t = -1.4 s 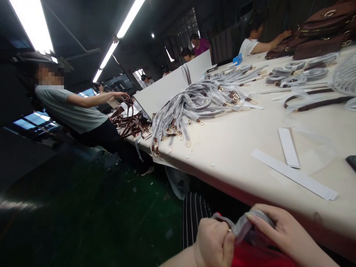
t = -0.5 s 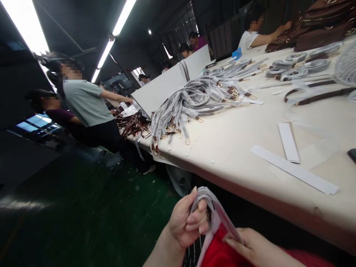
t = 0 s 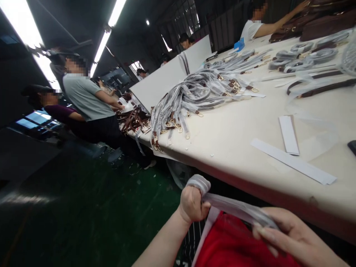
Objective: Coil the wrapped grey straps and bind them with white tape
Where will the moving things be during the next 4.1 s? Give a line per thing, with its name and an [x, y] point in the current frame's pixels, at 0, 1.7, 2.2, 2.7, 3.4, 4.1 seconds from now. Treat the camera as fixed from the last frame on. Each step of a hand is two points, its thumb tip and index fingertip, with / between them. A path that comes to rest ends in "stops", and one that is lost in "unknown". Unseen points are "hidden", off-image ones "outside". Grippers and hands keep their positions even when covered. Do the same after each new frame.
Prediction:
grey wrapped strap with gold clasps: [214, 197] [182, 175] [182, 175] [198, 183] [218, 219] [219, 202]
left hand: [209, 201]/[209, 188] [157, 168]/[165, 176] [158, 168]/[165, 177] [196, 182]/[196, 168] [221, 219]/[210, 234] [206, 180]/[220, 209]

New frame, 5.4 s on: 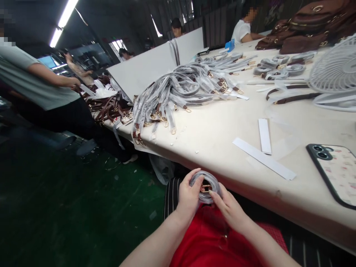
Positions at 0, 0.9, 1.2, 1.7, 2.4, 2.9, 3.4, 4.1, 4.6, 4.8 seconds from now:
grey wrapped strap with gold clasps: [205, 187] [224, 232] [224, 236] [227, 229] [230, 232] [226, 253] [227, 257] [228, 254] [233, 264] [236, 266]
white paper strip: [264, 159] [264, 159] [264, 159] [264, 159] [252, 148] [292, 132] [259, 251] [241, 247] [234, 230] [236, 232]
left hand: [203, 177]/[200, 171] [221, 206]/[225, 212] [222, 210]/[226, 216] [224, 218]/[226, 229] [227, 219]/[227, 230] [225, 223]/[227, 230] [227, 221]/[229, 231] [228, 224]/[230, 238] [235, 236]/[229, 252] [236, 239]/[235, 255]
right hand: [211, 191]/[207, 188] [232, 227]/[231, 228] [228, 227]/[230, 230] [235, 227]/[230, 215] [263, 156]/[263, 160] [301, 157]/[294, 150] [268, 252]/outside [242, 248]/[245, 256] [236, 209]/[236, 226] [228, 223]/[232, 232]

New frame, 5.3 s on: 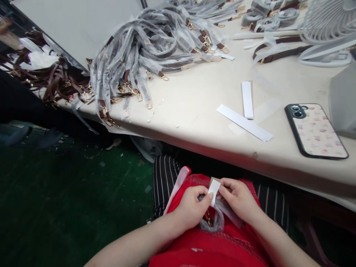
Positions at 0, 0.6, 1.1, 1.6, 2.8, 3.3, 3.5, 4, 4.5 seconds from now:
grey wrapped strap with gold clasps: [213, 216] [215, 217] [216, 216] [215, 218] [207, 179] [208, 180] stops
white paper strip: [214, 191] [214, 192] [217, 194] [215, 197] [209, 180] [210, 182] stops
small piece of clear tape: hidden hidden hidden hidden hidden hidden outside [311, 155] [217, 191]
left hand: [213, 194]/[212, 204] [214, 200]/[208, 191] [216, 206]/[210, 193] [216, 208]/[210, 194] [211, 172]/[210, 170] unknown
right hand: [216, 188]/[218, 195] [211, 198]/[212, 197] [213, 198]/[214, 198] [211, 200]/[217, 201] [288, 177]/[279, 166] outside outside [323, 158]/[314, 162] [220, 192]/[217, 200]

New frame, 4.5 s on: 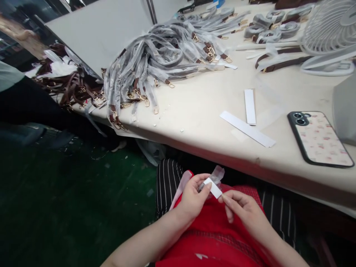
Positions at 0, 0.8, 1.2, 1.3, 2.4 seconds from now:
grey wrapped strap with gold clasps: [209, 185] [211, 191] [211, 194] [208, 192] [216, 194]
white paper strip: [213, 188] [209, 186] [206, 184] [202, 180] [209, 191]
left hand: [215, 184]/[211, 177] [219, 190]/[212, 182] [215, 187]/[209, 182] [211, 182]/[206, 178] [211, 187]/[211, 174]
right hand: [222, 196]/[219, 204] [214, 196]/[213, 210] [219, 199]/[212, 209] [219, 204]/[215, 214] [218, 202]/[217, 179]

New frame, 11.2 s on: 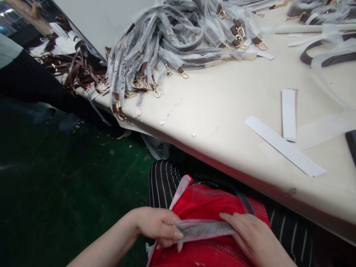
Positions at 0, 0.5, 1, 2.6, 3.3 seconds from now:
grey wrapped strap with gold clasps: [203, 229] [191, 198] [209, 207] [207, 217] [191, 197]
left hand: [182, 238]/[176, 256] [171, 148]/[181, 145] [200, 176]/[210, 162] [203, 234]/[211, 206] [168, 186]/[199, 214]
right hand: [233, 228]/[220, 215] [189, 246]/[200, 246] unknown

